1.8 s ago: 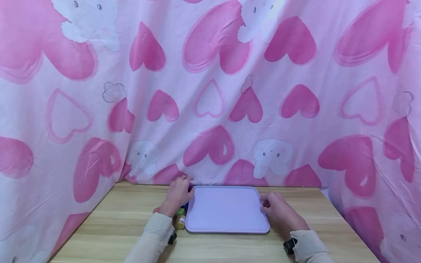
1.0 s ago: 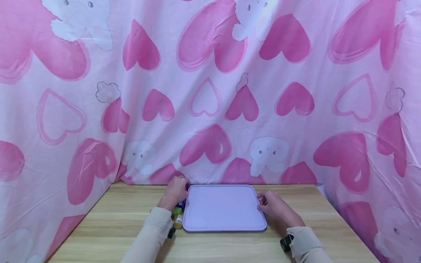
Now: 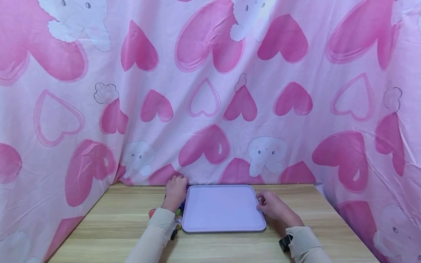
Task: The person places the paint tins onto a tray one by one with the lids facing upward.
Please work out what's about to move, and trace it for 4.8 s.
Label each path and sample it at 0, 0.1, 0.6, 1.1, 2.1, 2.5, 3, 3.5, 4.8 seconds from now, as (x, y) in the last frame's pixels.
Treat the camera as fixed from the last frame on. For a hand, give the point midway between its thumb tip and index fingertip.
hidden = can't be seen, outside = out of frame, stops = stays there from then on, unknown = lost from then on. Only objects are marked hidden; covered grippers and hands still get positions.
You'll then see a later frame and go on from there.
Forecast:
left hand: (185, 187) (185, 187) (189, 184) (192, 189) (192, 191) (189, 181) (177, 181) (173, 187) (179, 183)

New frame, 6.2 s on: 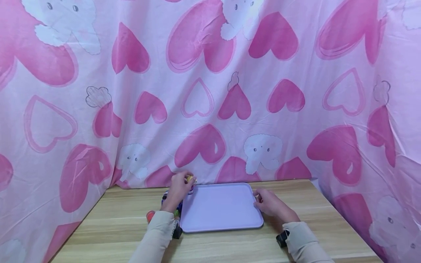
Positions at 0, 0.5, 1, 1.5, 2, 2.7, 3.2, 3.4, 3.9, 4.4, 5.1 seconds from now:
yellow paint tin: (190, 179) (194, 181) (196, 184) (197, 186) stops
left hand: (195, 178) (196, 182) (198, 185) (198, 188) (198, 184) (183, 188) (173, 190) (171, 192) (169, 193) (164, 196) (166, 193)

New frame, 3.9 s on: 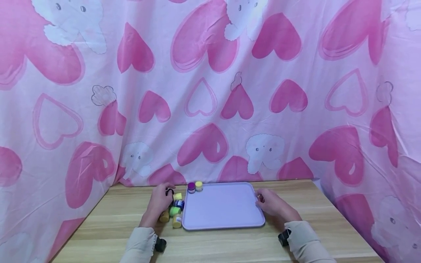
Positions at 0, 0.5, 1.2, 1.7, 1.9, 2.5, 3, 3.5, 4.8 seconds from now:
black paint tin: (169, 191) (170, 193) (171, 192) (173, 189) (174, 187) (180, 186) (187, 183) (194, 179) (206, 185)
left hand: (172, 191) (167, 194) (169, 191) (172, 187) (175, 186) (183, 185) (189, 181) (196, 178) (209, 186)

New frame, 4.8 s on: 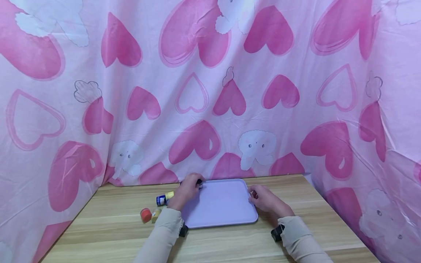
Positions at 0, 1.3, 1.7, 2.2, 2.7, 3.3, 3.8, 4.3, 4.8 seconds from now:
yellow paint tin: (170, 195) (170, 195) (170, 195) (170, 195) (170, 194) (172, 193) (173, 189) (173, 184) (177, 181)
left hand: (201, 184) (180, 184) (173, 187) (169, 194) (169, 194) (171, 191) (172, 186) (172, 184) (177, 181)

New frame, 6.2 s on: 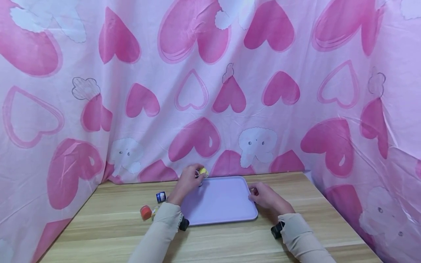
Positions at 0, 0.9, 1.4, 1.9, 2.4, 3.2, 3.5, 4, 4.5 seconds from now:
left hand: (204, 173) (208, 180) (207, 178) (197, 177) (180, 183) (166, 190) (162, 192) (161, 198) (163, 197)

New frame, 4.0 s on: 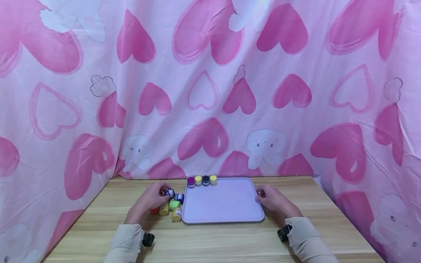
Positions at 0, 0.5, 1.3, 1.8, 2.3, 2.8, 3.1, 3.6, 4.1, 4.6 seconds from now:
blue paint tin: (170, 194) (171, 193) (176, 187) (182, 186) (189, 189) stops
left hand: (170, 195) (172, 194) (178, 188) (185, 186) (192, 190) (192, 190) (192, 188) (192, 189) (189, 186) (182, 192)

